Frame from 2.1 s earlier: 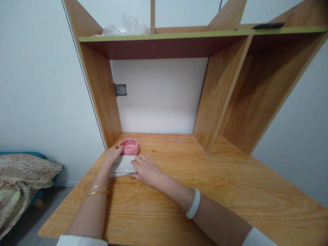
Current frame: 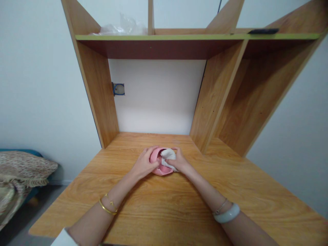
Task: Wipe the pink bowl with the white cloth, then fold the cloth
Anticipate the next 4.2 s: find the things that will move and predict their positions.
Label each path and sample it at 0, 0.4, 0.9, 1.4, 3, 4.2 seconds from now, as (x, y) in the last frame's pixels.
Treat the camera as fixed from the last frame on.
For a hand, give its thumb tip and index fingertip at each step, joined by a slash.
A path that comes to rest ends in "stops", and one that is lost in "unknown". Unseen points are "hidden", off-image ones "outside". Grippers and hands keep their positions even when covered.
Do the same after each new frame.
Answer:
pink bowl: (161, 162) (164, 164) (165, 151) (162, 152) (162, 158) (165, 151)
white cloth: (169, 159) (170, 157) (173, 161) (171, 163) (173, 168) (171, 168)
left hand: (157, 161)/(160, 149) (160, 167)/(165, 149) (164, 163)/(154, 141) (166, 165)/(157, 145) (161, 168)/(158, 143) (165, 167)/(157, 142)
right hand: (167, 160)/(170, 150) (170, 156)/(170, 139) (174, 150)/(177, 141) (167, 155)/(173, 146) (169, 156)/(175, 140) (167, 155)/(175, 143)

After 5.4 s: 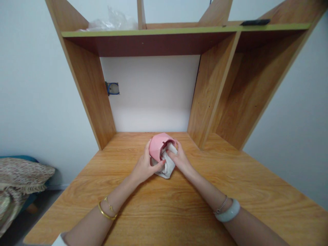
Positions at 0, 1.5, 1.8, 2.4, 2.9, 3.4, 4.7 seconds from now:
pink bowl: (161, 146) (146, 148) (145, 145) (155, 147) (169, 145) (188, 143) (188, 146)
white cloth: (167, 165) (163, 164) (158, 165) (161, 168) (161, 168) (165, 166) (158, 168)
left hand: (164, 162)/(151, 139) (140, 145)/(141, 152) (140, 143)/(141, 149) (155, 149)/(149, 144) (162, 159)/(156, 144) (166, 170)/(167, 162) (146, 155)/(147, 156)
right hand: (167, 150)/(171, 140) (170, 149)/(174, 143) (163, 152)/(161, 154) (169, 146)/(166, 141) (180, 145)/(178, 138) (198, 143)/(197, 138) (168, 154)/(174, 148)

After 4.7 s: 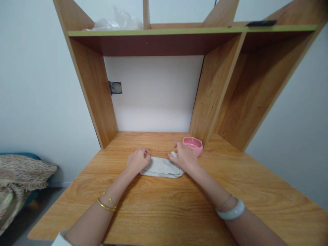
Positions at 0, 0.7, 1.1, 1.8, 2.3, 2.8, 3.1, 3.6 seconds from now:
white cloth: (161, 167) (166, 164) (163, 161) (152, 163) (153, 165) (154, 163) (152, 164) (149, 164)
left hand: (148, 155)/(149, 156) (153, 159)/(157, 159) (164, 173)/(173, 168) (139, 160)/(141, 163) (146, 151)/(143, 155) (145, 154)/(144, 156) (143, 155)/(140, 157) (141, 158)/(137, 156)
right hand: (170, 154)/(176, 148) (179, 147)/(179, 136) (168, 150)/(168, 140) (157, 161)/(152, 152) (155, 166)/(148, 153) (170, 157)/(162, 153) (168, 159)/(160, 158) (166, 165)/(159, 166)

